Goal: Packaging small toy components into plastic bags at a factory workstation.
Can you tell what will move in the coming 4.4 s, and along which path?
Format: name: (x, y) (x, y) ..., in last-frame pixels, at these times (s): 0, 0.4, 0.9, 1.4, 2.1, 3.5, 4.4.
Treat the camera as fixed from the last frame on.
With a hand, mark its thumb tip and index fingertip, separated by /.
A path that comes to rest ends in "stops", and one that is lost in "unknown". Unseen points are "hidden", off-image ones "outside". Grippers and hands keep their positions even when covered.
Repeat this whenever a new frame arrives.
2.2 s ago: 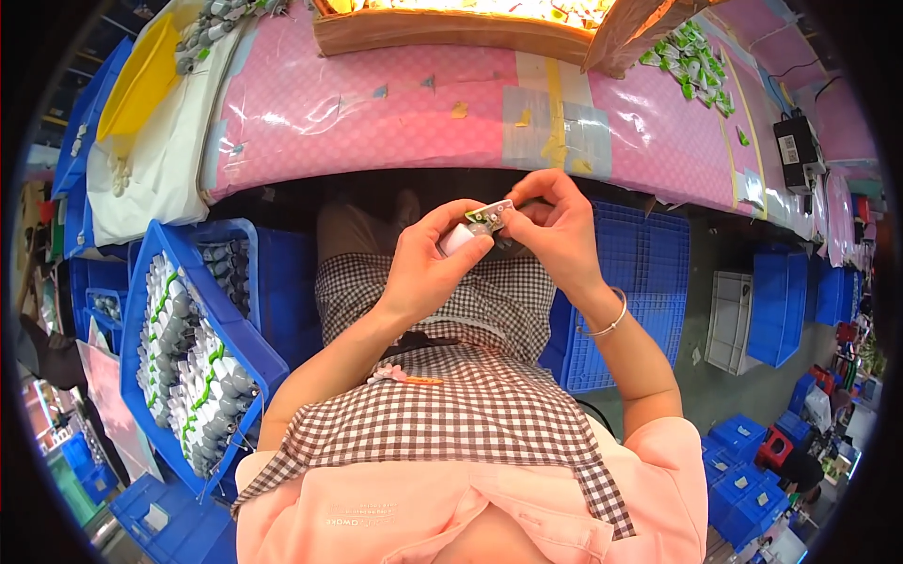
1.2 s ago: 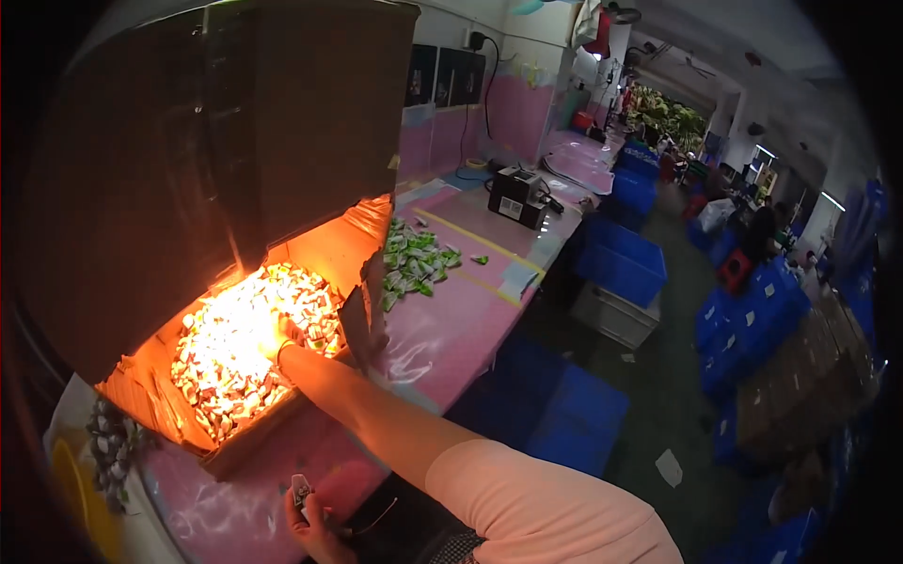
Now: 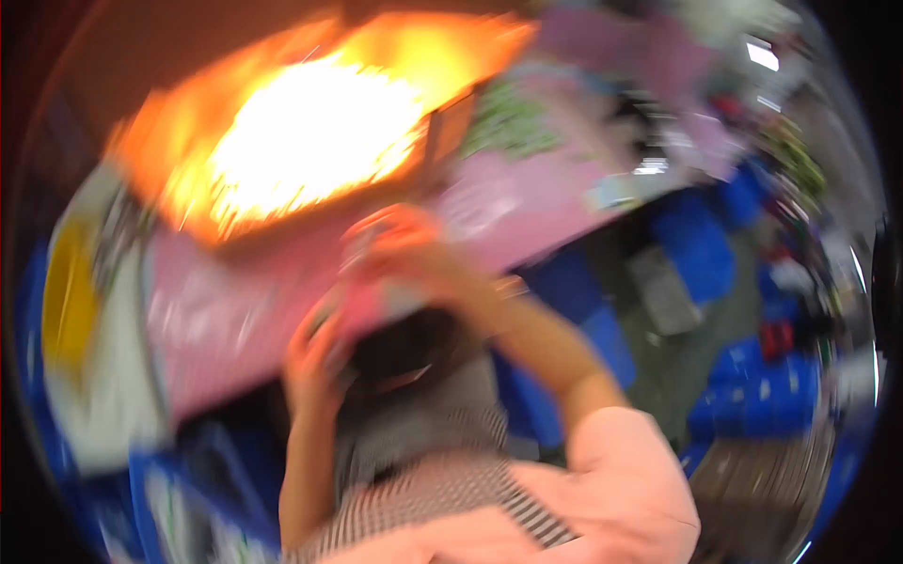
gray and white toy body: (333, 338) (373, 368) (387, 362) (347, 374) (323, 388) (356, 417) (352, 493)
white and purple toy head: (360, 251) (411, 324) (427, 320) (359, 320) (299, 319) (339, 353) (321, 425)
green and white toy shell half: hidden hidden hidden (529, 147) (338, 371) (346, 401) (340, 478)
left hand: (323, 331)/(322, 311) (392, 369)/(383, 353) (411, 363)/(403, 345) (367, 366)/(358, 346) (325, 364)/(332, 345) (371, 426)/(329, 400) (321, 471)/(323, 457)
right hand: (350, 253)/(342, 238) (402, 343)/(395, 326) (416, 342)/(418, 329) (534, 159)/(531, 158) (355, 357)/(341, 344) (357, 409)/(351, 375) (318, 454)/(302, 452)

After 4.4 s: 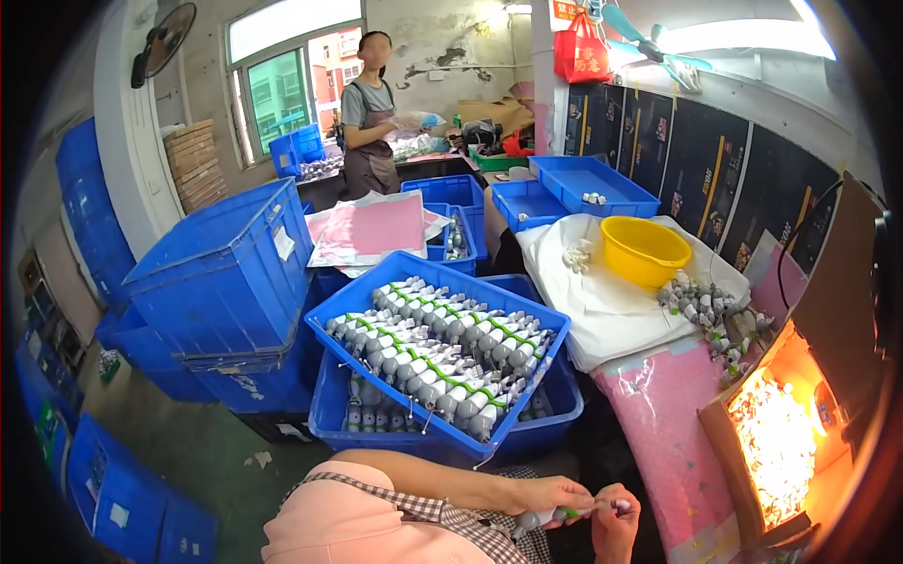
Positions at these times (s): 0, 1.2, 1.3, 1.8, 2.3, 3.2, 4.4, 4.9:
gray and white toy body: (543, 517) (363, 324) (354, 332) (363, 319) hidden hidden hidden hidden
white and purple toy head: (617, 506) (388, 314) (377, 318) (381, 315) hidden hidden hidden hidden
green and white toy shell half: (570, 513) (374, 320) (365, 326) (371, 317) hidden hidden hidden hidden
gray and white toy body: hidden hidden hidden hidden hidden (641, 536) (607, 504) (604, 500)
left hand: (590, 502)/(589, 504) (377, 322)/(379, 320) (361, 325)/(365, 325) (356, 314)/(358, 304) (633, 361)/(644, 347) (655, 536)/(653, 540) (612, 514)/(619, 495) (613, 508)/(617, 501)
right hand: (605, 502)/(607, 490) (631, 454)/(635, 434) (633, 451)/(636, 434) (727, 355)/(735, 350) (722, 339)/(723, 336) (687, 550)/(689, 540) (634, 500)/(635, 493) (633, 497)/(631, 490)

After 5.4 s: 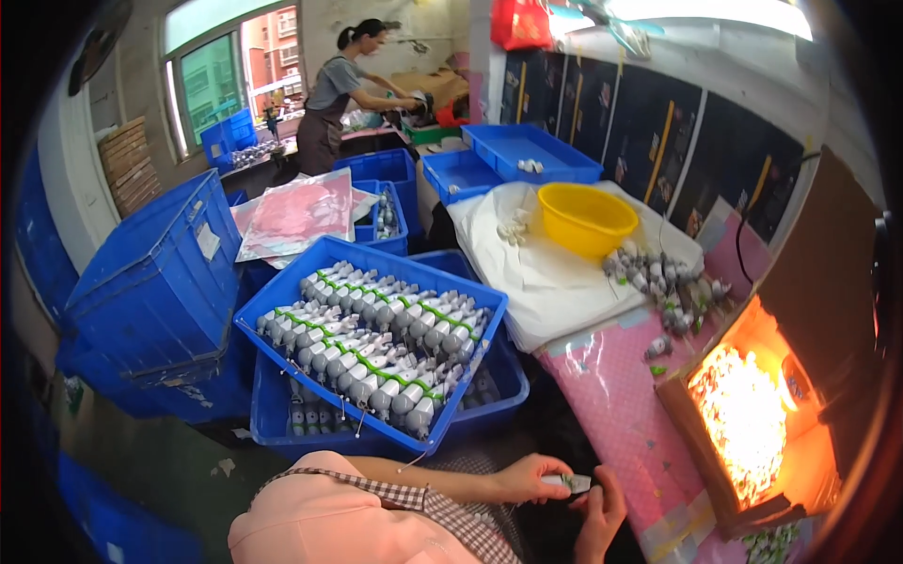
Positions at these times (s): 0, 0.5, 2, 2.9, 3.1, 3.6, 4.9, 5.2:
gray and white toy body: (562, 484) (569, 479) (562, 446) (583, 491) (573, 515) (575, 523) (569, 498) (525, 476)
white and purple toy head: hidden hidden hidden (601, 538) (618, 542) (617, 539) (614, 477) (560, 450)
green and white toy shell half: hidden hidden hidden hidden hidden hidden (597, 515) (539, 489)
left hand: (569, 490)/(575, 481) (575, 493)/(584, 478) (569, 456)/(574, 442) (592, 503)/(597, 492) (578, 529)/(585, 519) (575, 537)/(590, 526) (586, 500)/(592, 489) (536, 476)/(543, 469)
right hand: (595, 486)/(597, 472) (597, 497)/(605, 481) (713, 395)/(700, 406) (623, 520)/(605, 515) (610, 539)/(618, 527) (598, 534)/(607, 531) (600, 519)/(609, 497) (542, 495)/(544, 478)

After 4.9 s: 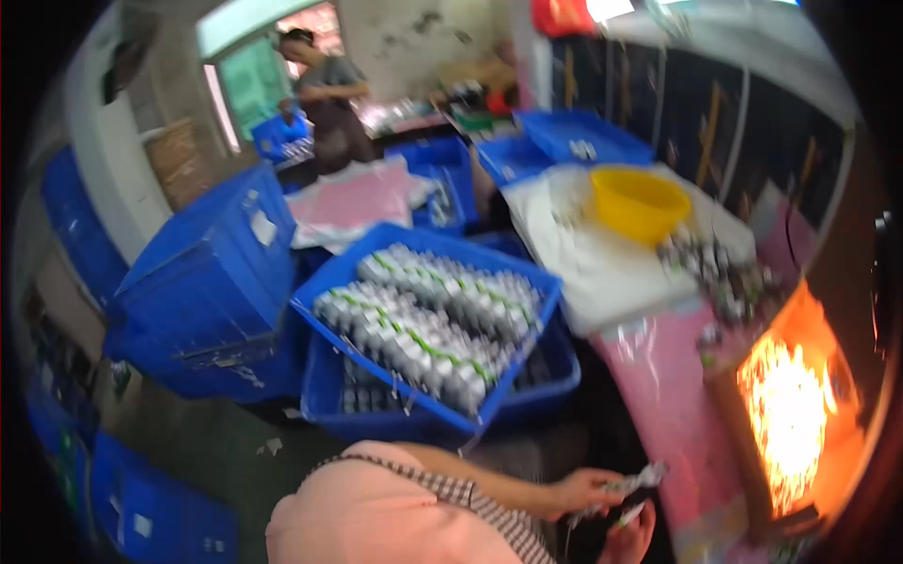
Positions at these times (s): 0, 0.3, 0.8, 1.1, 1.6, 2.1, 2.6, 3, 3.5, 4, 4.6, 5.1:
gray and white toy body: (604, 495) (562, 470) (564, 477) (569, 488) (578, 466) (571, 476) (569, 474) (556, 464) (518, 499) (484, 490) (316, 295) (327, 303)
white and purple toy head: (650, 475) (601, 443) (606, 455) (616, 467) (634, 444) (632, 456) (625, 449) (612, 449) (597, 483) (554, 488) (345, 278) (345, 294)
green and white toy shell half: (629, 515) (576, 483) (573, 491) (584, 497) (600, 471) (593, 477) (586, 466) (572, 460) (551, 491) (517, 492) (329, 286) (336, 299)
gray and white toy body: (708, 336) (708, 336) (708, 336) (708, 336) (708, 336) (708, 336) (708, 336) (708, 336) (708, 336) (708, 336) (708, 336) (698, 354)
left hand: (620, 498)/(627, 487) (572, 471)/(580, 464) (579, 477)/(587, 474) (585, 488)/(593, 479) (585, 478)/(604, 448) (578, 487)/(596, 455) (576, 485)/(590, 452) (567, 486)/(588, 455) (571, 484)/(565, 496) (542, 491)/(528, 503) (327, 293)/(332, 283) (319, 307)/(328, 298)
right hand: (632, 519)/(643, 497) (577, 490)/(581, 474) (568, 498)/(574, 480) (579, 504)/(594, 489) (589, 484)/(622, 457) (582, 489)/(617, 463) (579, 478)/(609, 458) (587, 464)/(595, 451) (586, 491)/(592, 475) (558, 491)/(558, 488) (620, 437)/(623, 417) (681, 328)/(693, 316)

